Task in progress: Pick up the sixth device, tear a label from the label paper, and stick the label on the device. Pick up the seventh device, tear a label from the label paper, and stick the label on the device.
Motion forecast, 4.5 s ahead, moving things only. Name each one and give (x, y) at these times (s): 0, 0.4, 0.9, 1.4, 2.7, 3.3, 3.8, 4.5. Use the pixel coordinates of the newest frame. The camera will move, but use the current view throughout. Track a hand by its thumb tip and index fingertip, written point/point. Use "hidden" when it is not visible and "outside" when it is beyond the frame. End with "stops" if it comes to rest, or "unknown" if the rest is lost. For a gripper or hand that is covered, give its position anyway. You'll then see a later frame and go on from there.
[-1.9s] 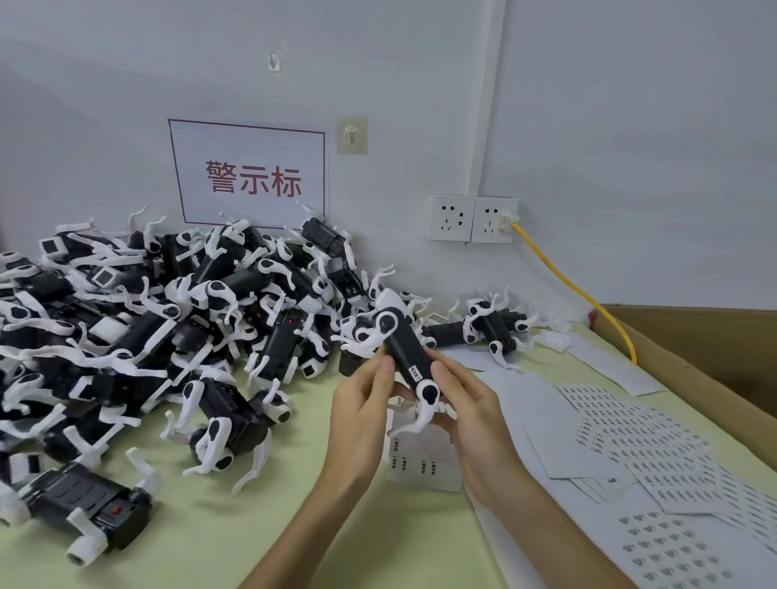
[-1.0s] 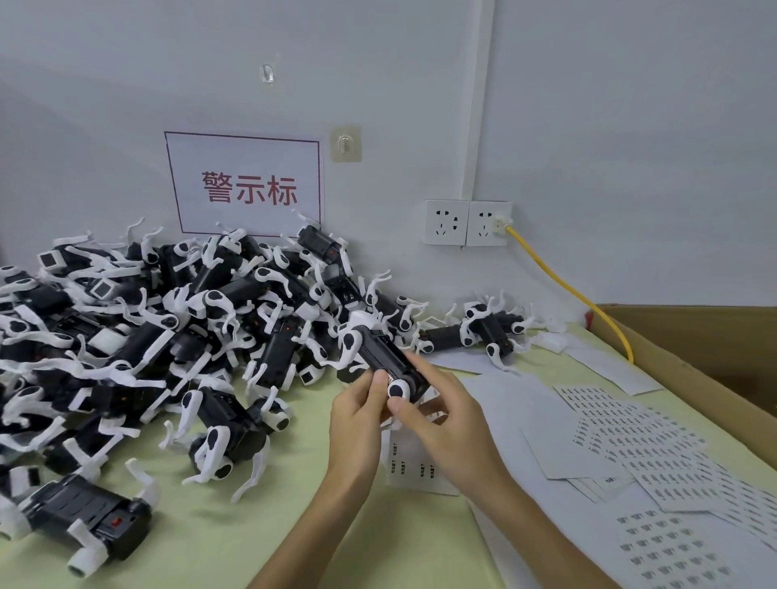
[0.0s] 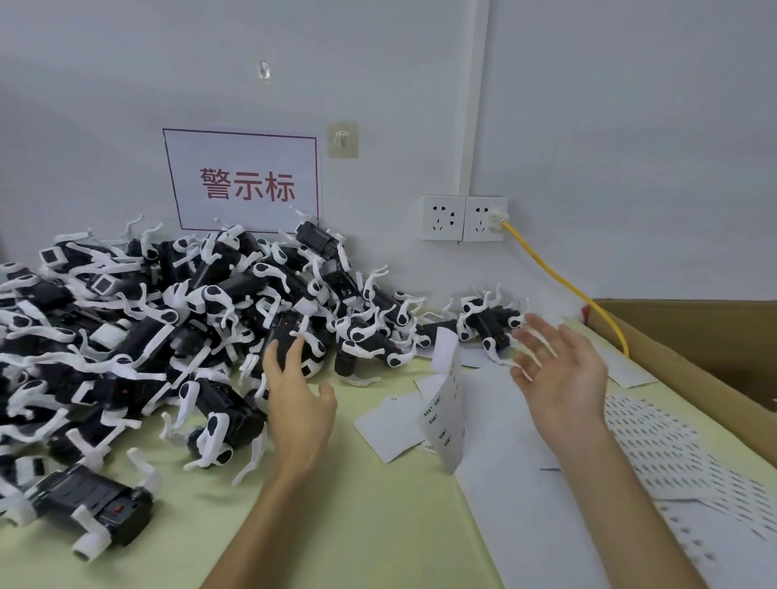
black and white robot dog toy: (283, 341) (281, 345) (274, 345) (282, 358) (381, 407) (373, 397) (437, 337) (391, 365)
left hand: (321, 380)/(297, 337) (300, 377)/(300, 360) (299, 365)/(312, 360) (313, 378)/(319, 367) (387, 384)/(403, 386) (314, 360)/(327, 366) (397, 361)/(412, 377) (364, 346)/(410, 355)
right hand: (551, 326)/(519, 318) (455, 352)/(435, 357) (438, 361)/(419, 370) (430, 369)/(410, 379) (405, 388)/(405, 359) (388, 417)/(394, 347) (438, 366)/(472, 329) (400, 388)/(407, 359)

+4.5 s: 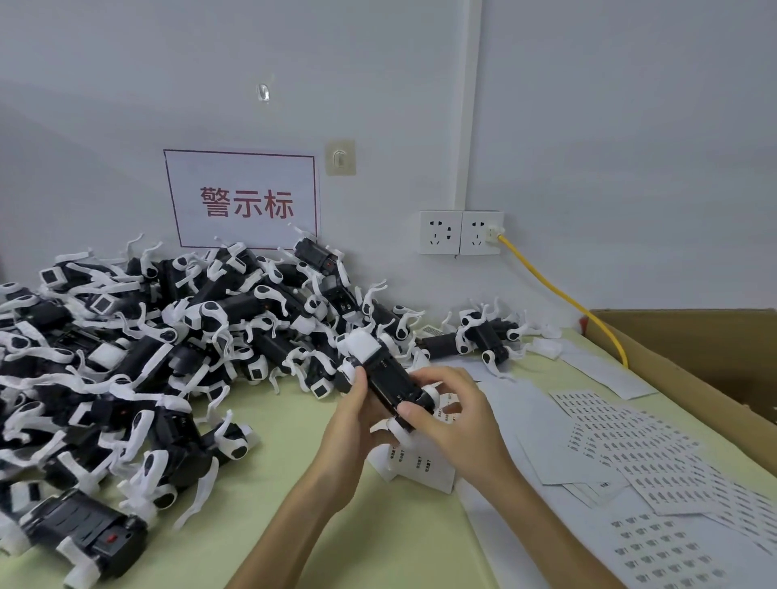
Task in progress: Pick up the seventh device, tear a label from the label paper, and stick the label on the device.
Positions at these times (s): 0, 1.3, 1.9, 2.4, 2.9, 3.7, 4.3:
black and white robot dog toy: (391, 383) (389, 386) (362, 410) (378, 407) (374, 403) (383, 407) (385, 407)
small white label sheet: (424, 459) (424, 459) (417, 430) (420, 412) (414, 421) (409, 427) (411, 430)
left hand: (364, 363)/(410, 370) (375, 361)/(417, 378) (381, 386)/(389, 394) (393, 387)/(412, 390) (388, 383)/(403, 385) (409, 389)/(409, 384) (407, 400)/(401, 399)
right hand: (400, 405)/(407, 375) (406, 393)/(405, 379) (414, 437)/(414, 394) (408, 399)/(417, 375) (411, 399)/(417, 383) (417, 397)/(413, 395) (417, 402)/(412, 410)

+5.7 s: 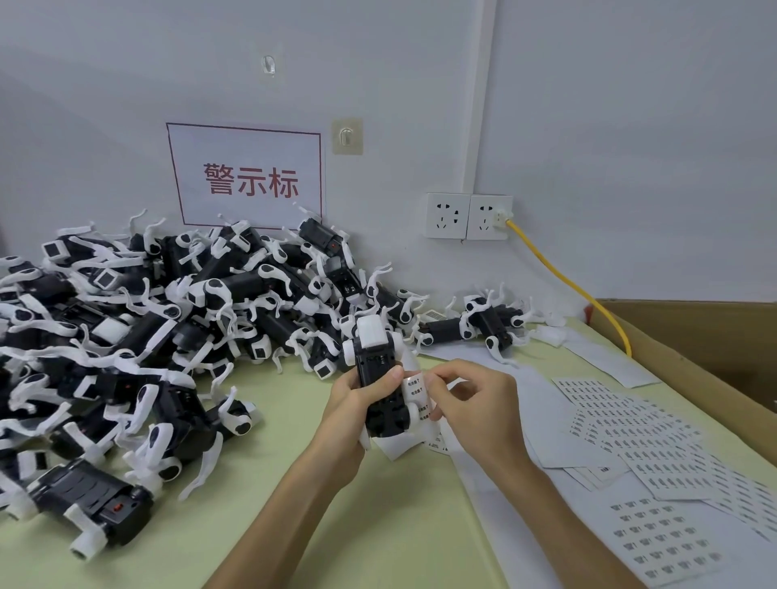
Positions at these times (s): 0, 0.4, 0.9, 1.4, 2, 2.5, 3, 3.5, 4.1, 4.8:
black and white robot dog toy: (381, 385) (362, 379) (380, 376) (378, 374) (388, 384) (391, 382) (344, 366) (365, 360) (348, 348) (359, 345)
small white label sheet: (414, 398) (414, 382) (427, 402) (424, 418) stops
left hand: (404, 371)/(403, 371) (382, 361)/(386, 363) (398, 348)/(399, 353) (393, 352)/(404, 351) (415, 377)/(430, 360) (419, 384)/(423, 366) (362, 348)/(365, 343) (344, 343)/(378, 356) (351, 343)/(357, 351) (381, 356)/(381, 363)
right hand: (431, 376)/(427, 387) (447, 364)/(441, 369) (453, 357)/(448, 361) (439, 364)/(429, 355) (434, 364)/(410, 360) (429, 370)/(412, 367) (452, 356)/(443, 348) (448, 360)/(430, 350) (421, 380)/(394, 358) (398, 395)/(374, 360)

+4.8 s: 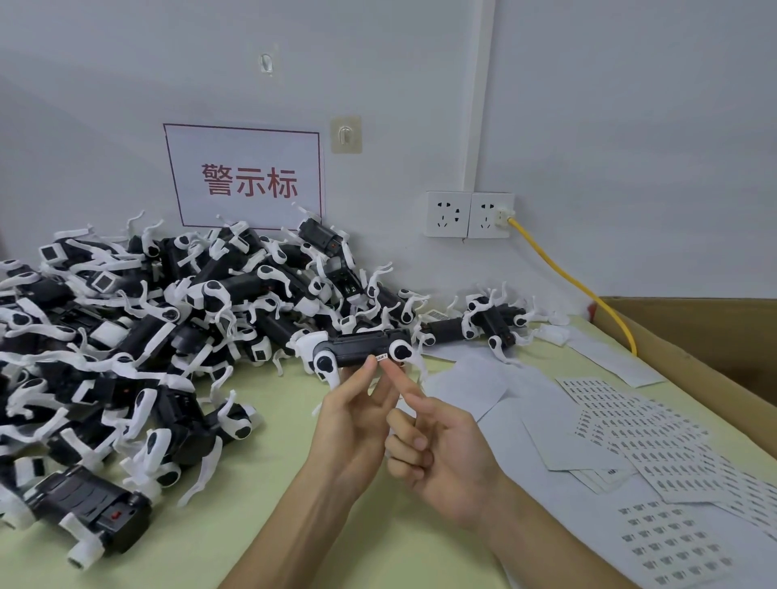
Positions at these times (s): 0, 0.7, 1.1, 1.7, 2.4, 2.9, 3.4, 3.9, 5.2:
black and white robot dog toy: (359, 347) (358, 348) (357, 349) (353, 355) (344, 363) (341, 351) (386, 349) (388, 347) hidden
left hand: (382, 358)/(383, 366) (386, 355)/(385, 365) (385, 357)/(380, 362) (379, 363)/(371, 370) (362, 366)/(362, 381) (363, 354)/(370, 361) (404, 363)/(410, 353) (397, 353)/(408, 349) (371, 396)/(369, 364)
right hand: (400, 397)/(375, 362) (398, 396)/(376, 362) (398, 396)/(374, 361) (395, 396)/(369, 364) (385, 405)/(360, 370) (435, 371)/(406, 345) (414, 378)/(403, 346) (396, 384)/(407, 343) (521, 332)/(494, 323)

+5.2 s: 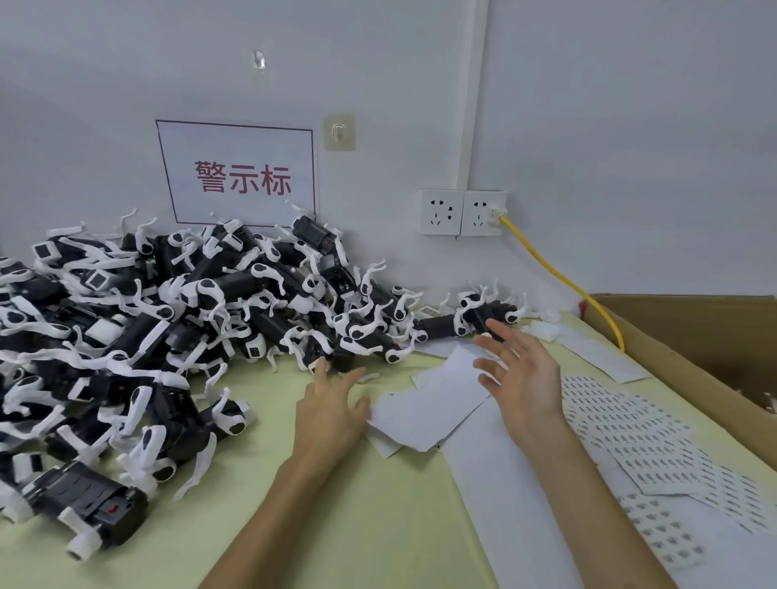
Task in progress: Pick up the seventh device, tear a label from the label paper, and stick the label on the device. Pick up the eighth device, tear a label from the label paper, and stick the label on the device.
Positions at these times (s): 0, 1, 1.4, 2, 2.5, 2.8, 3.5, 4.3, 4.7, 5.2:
black and white robot dog toy: (341, 357) (316, 353) (324, 314) (478, 327) (411, 357) (413, 366) (337, 349) (391, 369) (383, 363) (391, 367)
black and white robot dog toy: (375, 341) (369, 372) (337, 406) stops
small white label sheet: (427, 407) (427, 407) (427, 407) (427, 407) (427, 407) (427, 407) (415, 422) (444, 411) (439, 415) (436, 424)
left hand: (363, 393)/(362, 361) (320, 347)/(303, 341) (294, 329)/(298, 322) (382, 363)/(392, 357) (392, 349)/(415, 354) (399, 360)/(416, 373) (309, 337)/(357, 340) (374, 340)/(410, 346) (362, 339)/(404, 349) (367, 340)/(411, 354)
right hand: (508, 330)/(482, 322) (457, 350)/(439, 356) (435, 361)/(420, 361) (462, 336)/(459, 321) (405, 373)/(412, 338) (413, 367)/(412, 351) (396, 454)/(394, 420) (434, 360)/(460, 326) (418, 387)/(416, 364) (424, 369)/(421, 363)

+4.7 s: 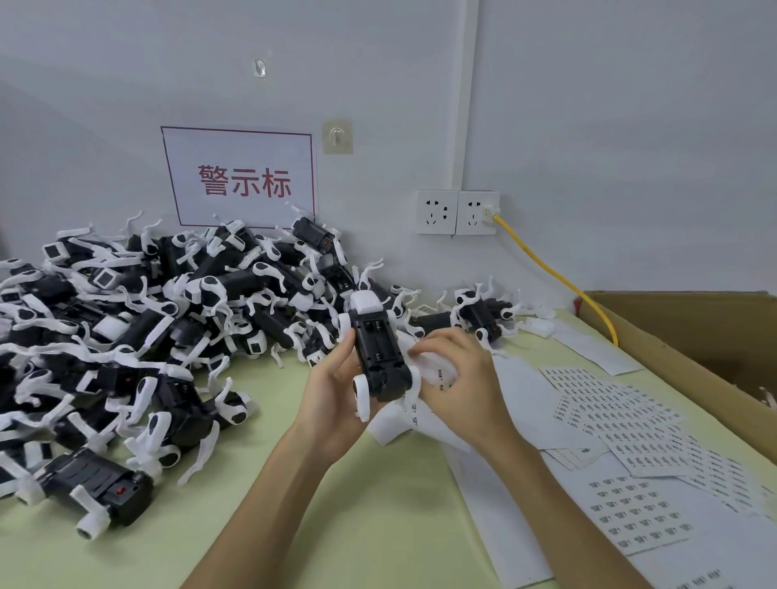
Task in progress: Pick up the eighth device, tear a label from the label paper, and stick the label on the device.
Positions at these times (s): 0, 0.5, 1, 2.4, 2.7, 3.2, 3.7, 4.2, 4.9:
black and white robot dog toy: (379, 351) (386, 355) (394, 365) (385, 355) (397, 363) (406, 369) (414, 379) (415, 373) (365, 331)
small white label sheet: (430, 393) (427, 401) (432, 416) (417, 340) (422, 338) (428, 335) hidden hidden (424, 334)
left hand: (359, 328)/(399, 338) (363, 329)/(406, 342) (375, 332)/(412, 342) (361, 324)/(395, 332) (375, 334)/(406, 342) (383, 339)/(414, 342) (398, 355)/(422, 365) (410, 354)/(423, 365) (357, 336)/(374, 335)
right hand: (413, 375)/(411, 353) (418, 357)/(416, 351) (431, 358)/(431, 367) (434, 352)/(431, 323) (425, 354)/(424, 330) (424, 350)/(410, 353) (422, 349)/(411, 354) (433, 342)/(432, 343) (423, 354)/(399, 331)

